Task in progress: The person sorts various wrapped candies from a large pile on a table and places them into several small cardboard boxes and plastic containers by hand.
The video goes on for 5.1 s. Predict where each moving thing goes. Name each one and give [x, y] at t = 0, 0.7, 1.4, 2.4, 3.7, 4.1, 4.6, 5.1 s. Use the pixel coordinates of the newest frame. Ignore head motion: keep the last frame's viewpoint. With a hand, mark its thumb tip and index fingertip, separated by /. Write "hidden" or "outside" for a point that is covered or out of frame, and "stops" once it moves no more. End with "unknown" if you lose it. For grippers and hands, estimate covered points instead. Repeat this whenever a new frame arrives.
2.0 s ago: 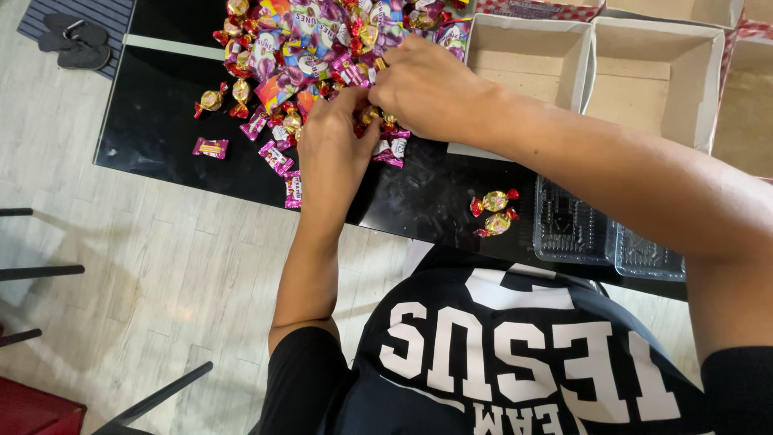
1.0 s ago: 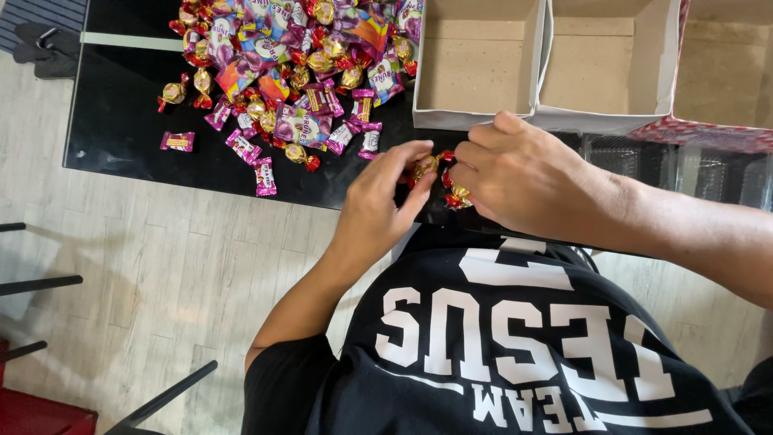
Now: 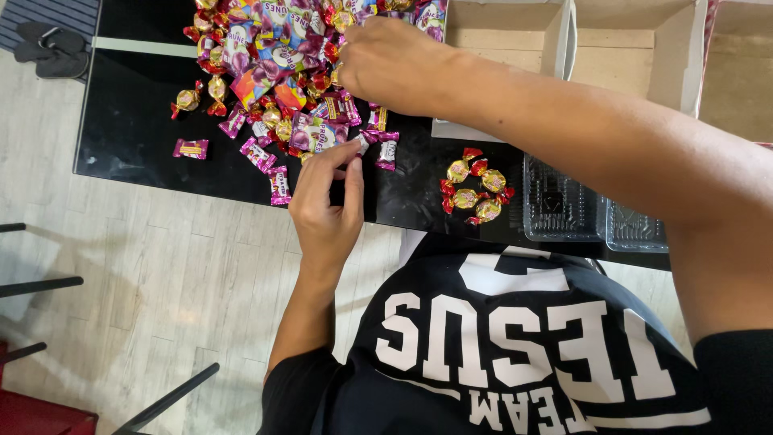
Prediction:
bunch of gold-wrapped candies: [476, 190] [476, 190] [472, 191] [479, 196] [472, 86] stops
bunch of small purple candies: hidden hidden hidden hidden hidden [372, 153] [357, 150] [406, 198]
left hand: [354, 157]/[354, 147] [386, 170]/[387, 159] [472, 243]/[453, 172] [492, 202]/[485, 172] [423, 131]/[400, 44] [327, 181]/[333, 180] [362, 185]/[351, 166] [369, 170]/[362, 151]
right hand: [370, 81]/[374, 77] [407, 148]/[390, 121] [561, 240]/[541, 194] [566, 267]/[580, 206] [644, 250]/[689, 194] [562, 220]/[520, 195] [411, 188]/[376, 163] [432, 213]/[424, 204]

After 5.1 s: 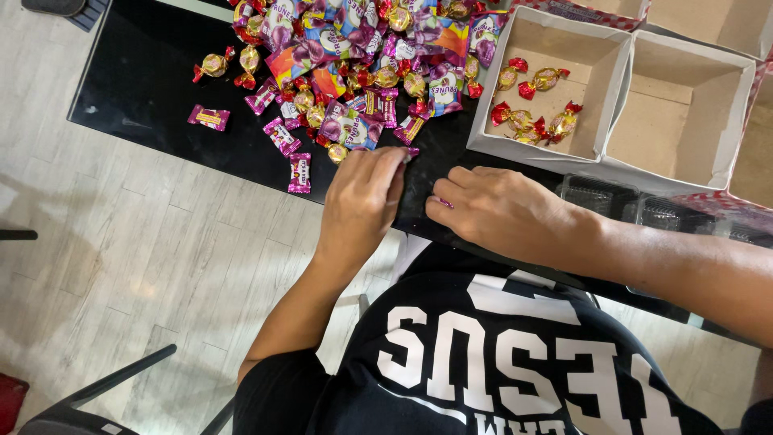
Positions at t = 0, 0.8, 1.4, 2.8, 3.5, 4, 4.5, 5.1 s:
bunch of small purple candies: [443, 203] hidden hidden [499, 191] [515, 156] [590, 42] [519, 96] [519, 96]
left hand: [399, 167]/[400, 147] [439, 176]/[439, 151] [417, 145]/[415, 120] [372, 101]/[359, 77] [492, 178]/[513, 157] [539, 140]/[557, 59] [286, 124]/[273, 94] [389, 161]/[375, 123]
right hand: [458, 221]/[451, 211] [488, 205]/[477, 188] [487, 203]/[472, 188] [494, 188]/[471, 183] [510, 171]/[481, 138] [572, 55]/[567, 23] [558, 109]/[541, 74] [438, 63]/[423, 43]

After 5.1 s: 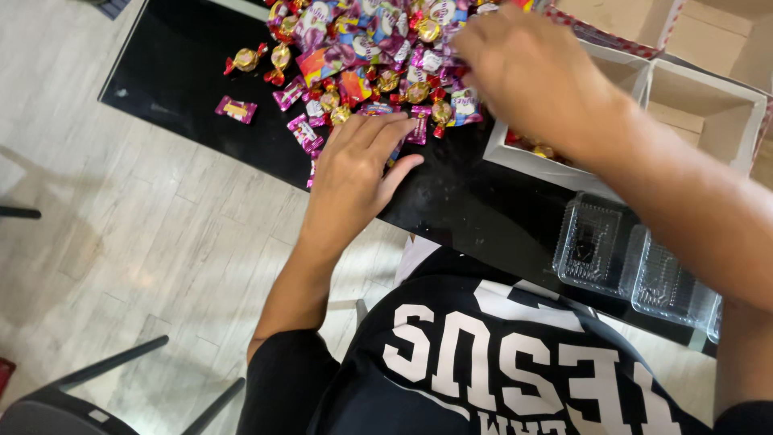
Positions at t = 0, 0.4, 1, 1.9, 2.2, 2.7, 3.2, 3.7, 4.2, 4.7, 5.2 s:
purple prune packet: hidden hidden hidden [332, 108] [398, 107] [552, 85] [543, 102] [533, 119] stops
bunch of purple prune packets: hidden [446, 17] outside outside outside [580, 90] [577, 100] [574, 109] stops
bunch of purple prune packets: hidden hidden hidden hidden hidden hidden [370, 128] [370, 128] [363, 129] [455, 111] hidden
left hand: [419, 164]/[411, 126] [432, 143]/[418, 96] outside [318, 87]/[291, 78] [393, 90]/[371, 71] [546, 89]/[555, 76] [320, 107]/[312, 81] [388, 183]/[310, 104] [378, 184]/[294, 79] [309, 99]/[290, 71] [292, 106]/[272, 79]
right hand: [473, 76]/[462, 57] [474, 70]/[471, 26] outside [410, 38]/[388, 15] outside [577, 115]/[570, 60] [540, 163]/[533, 120] [436, 148]/[422, 135] [368, 149]/[374, 108] [437, 53]/[421, 54] [380, 30]/[386, 24]

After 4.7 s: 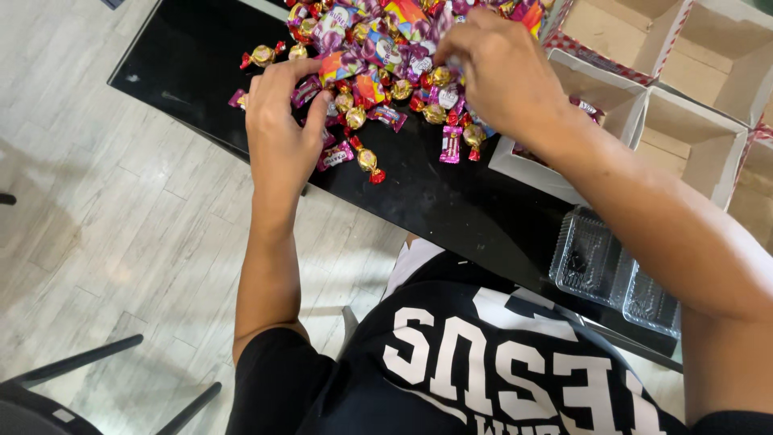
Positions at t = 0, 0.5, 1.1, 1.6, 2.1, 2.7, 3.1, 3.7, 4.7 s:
bunch of purple prune packets: [473, 115] hidden hidden [762, 61] outside [718, 145] [683, 158] stops
handful of gold-wrapped candies: [367, 160] [367, 160] [367, 160] [367, 160] [367, 160] [375, 166] [380, 170] [416, 184] [362, 110]
gold candies with red ends: hidden hidden hidden hidden hidden hidden hidden [512, 66] [457, 99]
left hand: [330, 96]/[315, 66] [312, 101]/[295, 73] [344, 79]/[324, 40] [366, 48]/[351, 29] [685, 131]/[732, 109] [418, 112]/[427, 73] [367, 170]/[386, 146] [415, 197]/[412, 170] [381, 126]/[361, 103]
right hand: [457, 59]/[442, 58] [399, 34]/[406, 28] outside/[549, 8] [766, 64]/[763, 76] [747, 138]/outside [585, 139]/[598, 106] [431, 134]/[436, 106] [489, 31]/[480, 30] [459, 118]/[460, 83]

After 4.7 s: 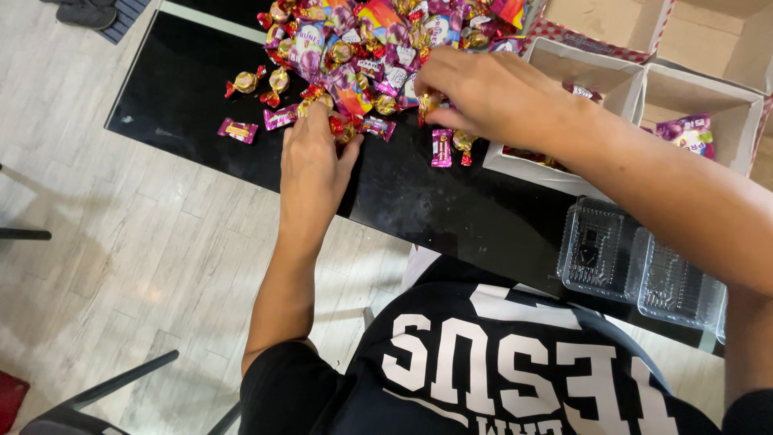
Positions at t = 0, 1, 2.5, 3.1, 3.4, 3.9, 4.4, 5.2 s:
handful of gold-wrapped candies: [338, 123] [310, 96] hidden hidden [651, 134] stops
gold candies with red ends: [429, 105] hidden [674, 115] hidden hidden hidden hidden hidden
handful of small purple candies: hidden hidden [292, 171] [292, 171] [292, 171] [292, 171] [301, 177] [273, 150]
handful of small purple candies: [377, 127] [377, 127] [377, 127] [377, 127] [335, 138] [352, 138] [374, 128] hidden
left hand: [358, 137]/[334, 118] [335, 102]/[294, 87] [665, 154]/[674, 99] [316, 162]/[233, 103] [310, 165]/[241, 116] [341, 187]/[261, 117] [330, 187]/[307, 161] [290, 144]/[278, 131]
right hand: [434, 125]/[430, 89] [452, 141]/[461, 136] [690, 85]/[671, 88] [467, 113]/[463, 89] [372, 150]/[349, 139] [388, 155]/[354, 137] [393, 133]/[377, 124] [410, 233]/[410, 224]

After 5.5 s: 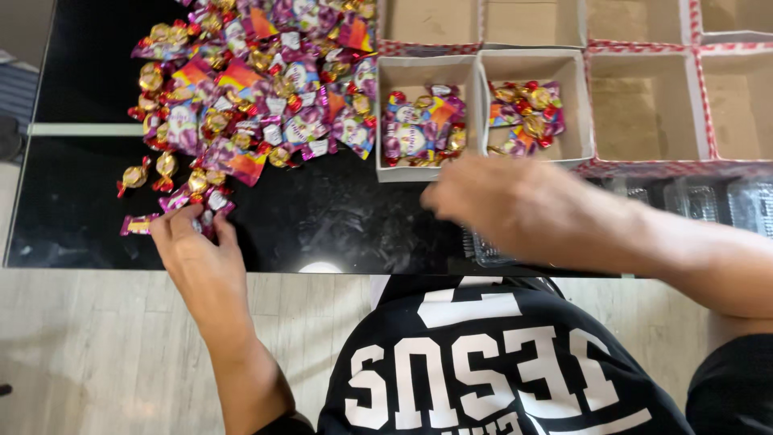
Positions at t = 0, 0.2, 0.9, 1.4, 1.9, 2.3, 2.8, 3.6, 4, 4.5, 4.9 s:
handful of small purple candies: [202, 224] [206, 217] [364, 162] [509, 112] hidden hidden hidden hidden hidden hidden hidden
handful of small purple candies: hidden hidden [574, 62] [540, 113] hidden hidden hidden hidden hidden hidden hidden
bunch of purple prune packets: hidden hidden hidden hidden hidden hidden [291, 11] [309, 39] [323, 19] outside [457, 0]
left hand: [222, 215]/[200, 208] [210, 218]/[201, 210] [519, 110]/[537, 72] [403, 173]/[388, 103] [371, 178]/[363, 145] [194, 106]/[163, 73] [306, 81]/[274, 33] [295, 103]/[291, 57] [309, 98]/[295, 47] [297, 82]/[302, 75] [289, 70]/[290, 48]
right hand: [458, 210]/[449, 205] [556, 138]/[558, 119] [582, 74]/[570, 42] [573, 154]/[567, 97] [515, 182]/[519, 158] [345, 81]/[328, 64] [310, 41]/outside [363, 92]/[334, 58] [366, 81]/[336, 59] [334, 33]/[346, 5] [432, 18]/[439, 17]

